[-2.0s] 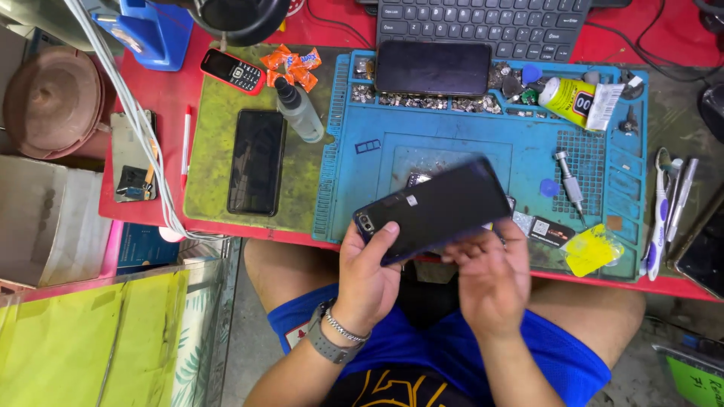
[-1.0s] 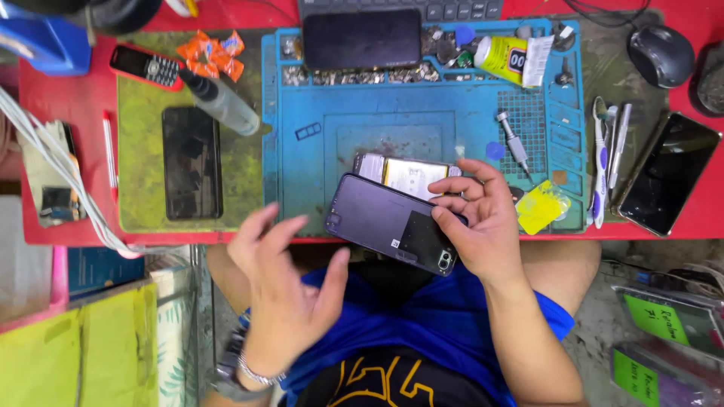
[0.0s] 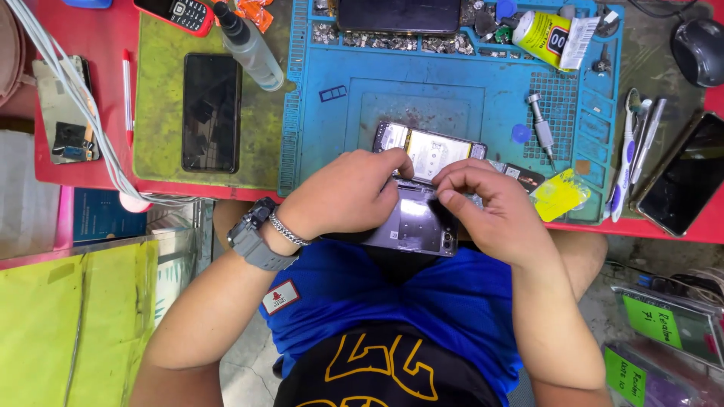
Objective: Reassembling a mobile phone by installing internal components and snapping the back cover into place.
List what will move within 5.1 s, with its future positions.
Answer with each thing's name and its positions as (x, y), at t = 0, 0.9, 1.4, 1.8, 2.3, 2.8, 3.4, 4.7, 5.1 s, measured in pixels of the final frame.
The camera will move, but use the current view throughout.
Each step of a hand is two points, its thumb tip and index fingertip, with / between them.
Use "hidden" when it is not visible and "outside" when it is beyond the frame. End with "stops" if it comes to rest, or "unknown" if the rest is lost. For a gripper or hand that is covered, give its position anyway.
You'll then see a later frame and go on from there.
left hand: (390, 182)/(405, 176) (399, 174)/(403, 181) (401, 170)/(404, 179) (401, 171)/(404, 178) (402, 173)/(403, 177) (404, 175)/(403, 178) (405, 176)/(399, 179) (402, 174)/(399, 174) (412, 179)/(399, 177)
right hand: (442, 192)/(439, 196) (429, 185)/(430, 191) (432, 185)/(431, 191) (432, 184)/(431, 191) (431, 183)/(430, 188) (431, 184)/(432, 189) (427, 179)/(431, 185) (441, 179)/(431, 165) (440, 182)/(430, 166)

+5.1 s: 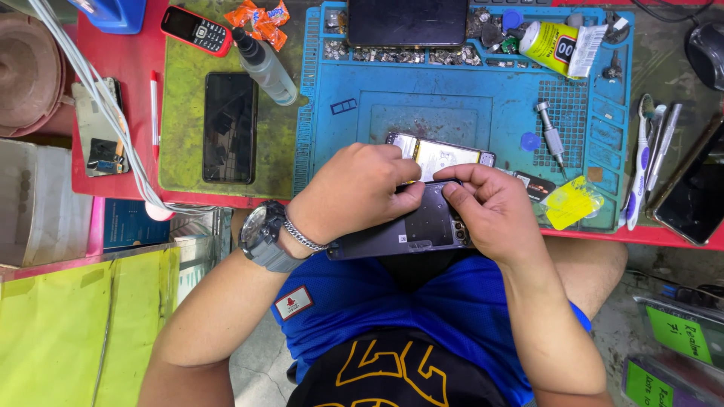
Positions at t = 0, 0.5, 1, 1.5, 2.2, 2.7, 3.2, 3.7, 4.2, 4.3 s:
blue phone back cover: (407, 224) (408, 220) (422, 226) (406, 240) (416, 221) (436, 199) (428, 210) (431, 208) (424, 206) (425, 204)
left hand: (419, 187)/(407, 185) (416, 186)/(414, 180) (266, 129)/(212, 89) (378, 213)/(384, 190) (396, 203)/(409, 198) (401, 186)/(410, 176) (404, 178)/(399, 182) (403, 183)/(397, 190) (393, 187)/(396, 180) (392, 186)/(399, 174)
right hand: (448, 189)/(438, 174) (460, 182)/(451, 167) (474, 196)/(464, 181) (452, 203)/(441, 190) (474, 195)/(465, 170) (441, 212)/(440, 204) (427, 233)/(424, 222) (426, 232)/(426, 221) (421, 228)/(421, 223) (424, 225)/(422, 218)

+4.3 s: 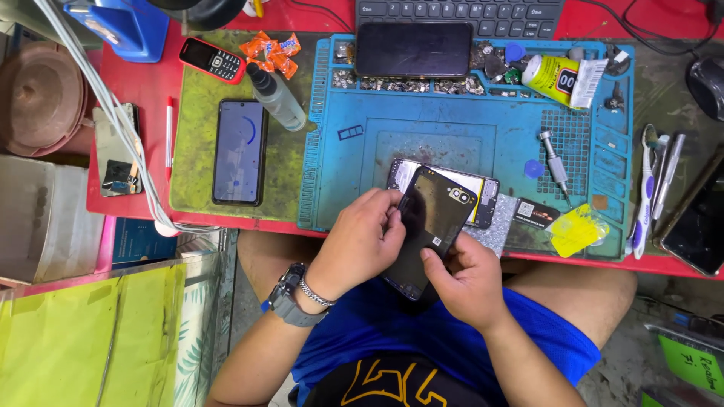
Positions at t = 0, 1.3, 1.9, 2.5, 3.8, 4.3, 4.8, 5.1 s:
blue phone back cover: (428, 232) (429, 251) (408, 257) (426, 254) (420, 228) (391, 241) (441, 193) (426, 194)
phone body with battery: (446, 179) (446, 179) (446, 179) (446, 179) (446, 179) (446, 179) (374, 182) hidden
left hand: (395, 213)/(402, 202) (398, 249)/(404, 216) (387, 224)/(386, 230) (400, 230)/(401, 228) (403, 210)/(403, 219) (360, 227)/(359, 213) (374, 213)/(387, 173) (381, 210)/(390, 177)
right hand: (427, 252)/(425, 244) (432, 271)/(431, 258) (414, 271)/(407, 256) (435, 269)/(432, 263) (418, 275)/(425, 217) (403, 289)/(400, 238) (459, 233)/(462, 189) (447, 231)/(447, 191)

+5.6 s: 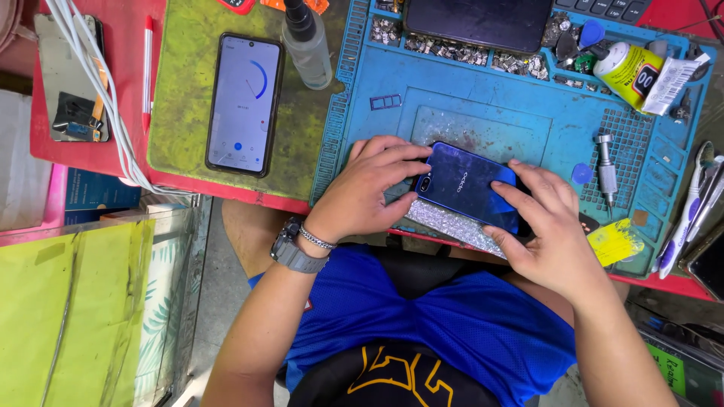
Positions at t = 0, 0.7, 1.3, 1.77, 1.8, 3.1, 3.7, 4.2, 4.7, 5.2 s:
blue phone back cover: (473, 188) (475, 186) (470, 185) (468, 181) (470, 181) (503, 202) (532, 211) (541, 211) (569, 216) (596, 230)
phone body with battery: hidden hidden hidden hidden hidden (504, 210) (535, 222) (547, 223) (568, 224) (598, 235)
bubble wrap sheet: (452, 223) (452, 223) (452, 223) (452, 223) (452, 223) (452, 223) (532, 239) (580, 252) stops
left hand: (414, 197)/(430, 172) (420, 196)/(431, 179) (425, 208)/(424, 182) (436, 192)/(433, 171) (437, 195)/(434, 172) (511, 197)/(507, 155) (534, 221)/(536, 202) (537, 220)/(541, 201) (567, 228)/(564, 193) (582, 233)/(594, 219)
right hand: (487, 230)/(494, 188) (487, 226)/(492, 189) (485, 229)/(488, 187) (478, 218)/(490, 184) (478, 215)/(490, 184) (507, 215)/(496, 201) (566, 225)/(571, 210) (573, 229)/(581, 221) (596, 240)/(607, 197) (589, 236)/(598, 223)

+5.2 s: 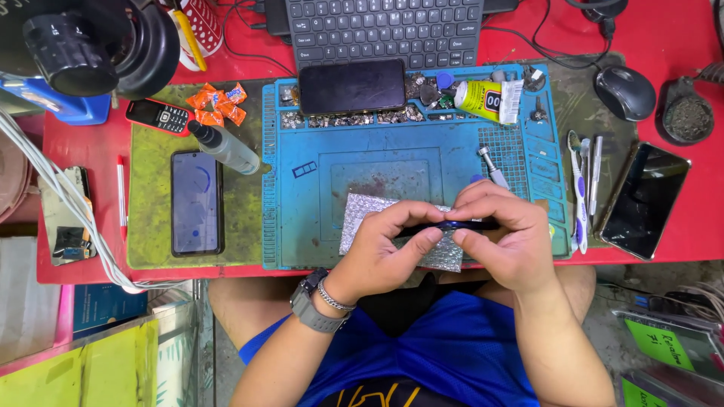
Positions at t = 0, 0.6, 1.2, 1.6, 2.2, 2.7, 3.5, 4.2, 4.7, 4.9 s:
blue phone back cover: (449, 225) (449, 229) (424, 229) (402, 219) (384, 218) (393, 226) (373, 231) (367, 243) (374, 243) (378, 248)
phone body with battery: (449, 228) (449, 231) (421, 232) (402, 226) (384, 227) (393, 229) (373, 235) (367, 244) (374, 244) (378, 249)
bubble wrap sheet: (390, 226) (390, 226) (390, 226) (390, 226) (424, 242) (426, 237) (440, 229) stops
left hand: (436, 230)/(441, 217) (437, 231)/(441, 223) (405, 236)/(391, 222) (390, 226)/(383, 206) (391, 234)/(371, 212) (398, 236)/(392, 220) (385, 241)/(390, 224) (368, 250)/(361, 240) (359, 252)/(348, 240) (365, 257)/(354, 246)
right hand: (451, 231)/(451, 219) (454, 232)/(456, 228) (429, 240)/(432, 219) (423, 231)/(429, 217) (413, 229)/(416, 218) (406, 234)/(407, 230) (386, 233)/(385, 229) (395, 250)/(395, 245) (416, 255)/(419, 238) (419, 255)/(422, 251)

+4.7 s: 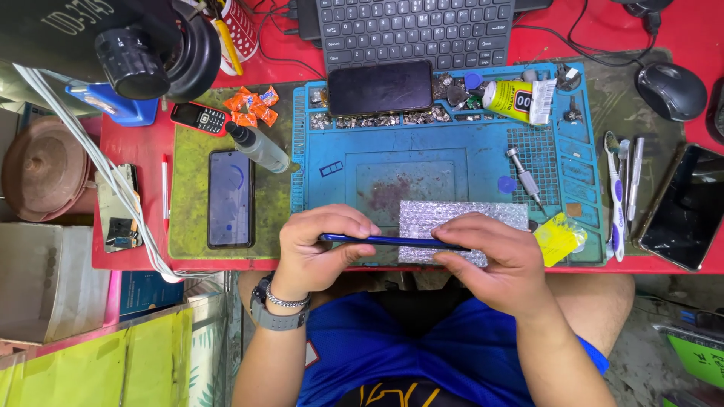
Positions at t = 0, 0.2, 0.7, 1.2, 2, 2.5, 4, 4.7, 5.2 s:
blue phone back cover: (395, 241) (399, 245) (401, 243) (428, 204) (446, 229) (458, 233) (426, 235) (425, 235) (440, 240)
phone body with battery: (395, 242) (399, 246) (401, 244) (430, 221) (446, 232) (456, 235) (423, 238) (425, 237) (440, 243)
left hand: (380, 249)/(369, 237) (386, 254)/(375, 243) (379, 250)/(368, 237) (385, 216)/(378, 204) (453, 235)/(452, 218) (457, 238)/(460, 226) (436, 244)/(433, 228) (420, 241)/(413, 228) (410, 246)/(401, 232)
right hand: (437, 254)/(440, 237) (440, 254)/(443, 250) (459, 260)/(464, 243) (475, 239)/(480, 223) (482, 240)/(484, 222) (485, 245)/(488, 233) (448, 244)/(445, 233) (467, 244)/(464, 239) (484, 259)/(487, 241)

